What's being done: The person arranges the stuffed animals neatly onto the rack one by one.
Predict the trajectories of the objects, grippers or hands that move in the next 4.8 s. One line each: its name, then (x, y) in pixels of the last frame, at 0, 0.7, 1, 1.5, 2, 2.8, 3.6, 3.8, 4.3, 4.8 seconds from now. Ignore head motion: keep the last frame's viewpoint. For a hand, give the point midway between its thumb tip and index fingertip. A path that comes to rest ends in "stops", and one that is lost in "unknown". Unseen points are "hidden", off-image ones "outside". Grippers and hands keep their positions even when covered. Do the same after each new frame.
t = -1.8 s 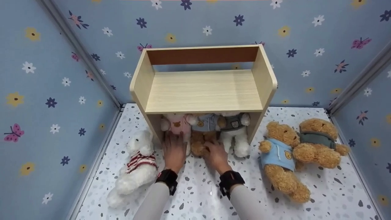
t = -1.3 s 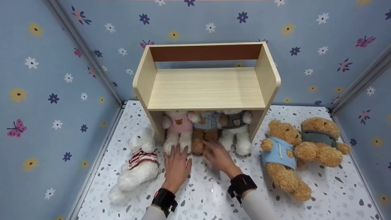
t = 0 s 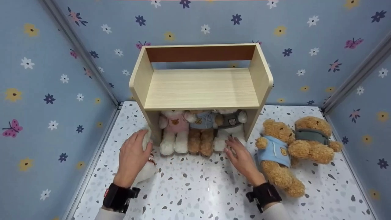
white teddy bear in red-striped sweater: (148, 161) (148, 161) (142, 159) (148, 158) (150, 160) (152, 165) (181, 169) (188, 169) (199, 168) (205, 168)
left hand: (145, 133) (121, 146) (129, 151) (139, 155) (144, 155) (148, 156) (175, 157) (181, 156) (191, 155) (196, 153)
right hand: (221, 143) (224, 144) (225, 145) (224, 146) (225, 145) (223, 145) (217, 147) (215, 147) (208, 151) (211, 152)

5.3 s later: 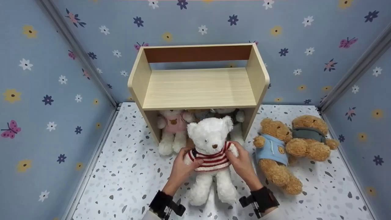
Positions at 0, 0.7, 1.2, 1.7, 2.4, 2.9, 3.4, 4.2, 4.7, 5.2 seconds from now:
white teddy bear in red-striped sweater: (211, 159) (216, 150) (218, 144) (220, 133) (225, 74) (229, 59) (236, 60) stops
left hand: (194, 150) (201, 148) (204, 140) (203, 129) (211, 81) (213, 67) (219, 68) (215, 69) (205, 83) (188, 115)
right hand: (222, 143) (229, 136) (234, 132) (242, 130) (248, 135) (248, 138) (247, 142) (243, 145) (259, 141) (271, 136)

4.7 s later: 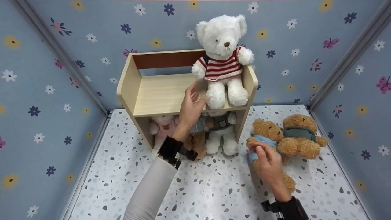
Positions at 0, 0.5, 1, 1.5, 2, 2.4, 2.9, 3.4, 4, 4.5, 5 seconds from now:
large brown teddy bear in light blue hoodie: (267, 152) (267, 152) (264, 151) (263, 151) (264, 153) (266, 151) (269, 145) (264, 145) (245, 150) (232, 153) (229, 153)
left hand: (195, 87) (179, 120) (175, 139) (175, 145) (177, 149) (180, 148) (190, 145) (205, 142) (219, 138) (220, 140) (213, 139)
right hand: (250, 143) (263, 136) (261, 141) (258, 145) (265, 150) (267, 144) (267, 136) (264, 136) (239, 139) (235, 149) (243, 145)

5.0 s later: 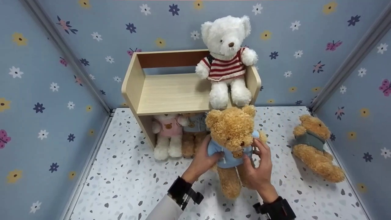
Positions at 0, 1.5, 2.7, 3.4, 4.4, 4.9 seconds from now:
large brown teddy bear in light blue hoodie: (232, 153) (228, 148) (188, 121) (176, 64) (180, 63) (182, 64)
left hand: (216, 139) (202, 139) (178, 119) (163, 66) (170, 67) (172, 68)
right hand: (246, 144) (238, 150) (233, 146) (235, 147) (238, 148) (246, 147)

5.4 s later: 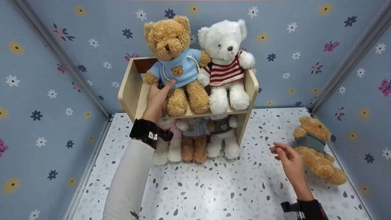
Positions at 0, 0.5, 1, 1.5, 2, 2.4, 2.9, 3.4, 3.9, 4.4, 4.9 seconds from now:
left hand: (164, 78) (170, 75) (177, 74) (168, 75) (169, 76) (169, 77) (169, 78) (162, 79) (154, 89) (148, 118) (153, 144)
right hand: (270, 143) (276, 144) (297, 141) (244, 111) (204, 81) unknown

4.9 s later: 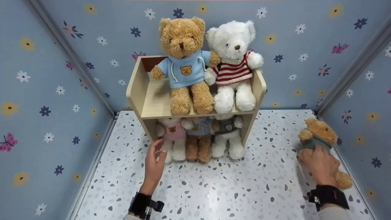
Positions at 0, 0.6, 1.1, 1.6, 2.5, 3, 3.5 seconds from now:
brown teddy bear in dark green shirt: (318, 147) (320, 150) (320, 149) (317, 149) (318, 133) (299, 136) (271, 141)
left hand: (159, 142) (167, 152) (169, 154) (173, 153) (194, 148) (212, 137) (239, 133)
right hand: (304, 144) (313, 154) (317, 156) (319, 157) (304, 144) unknown

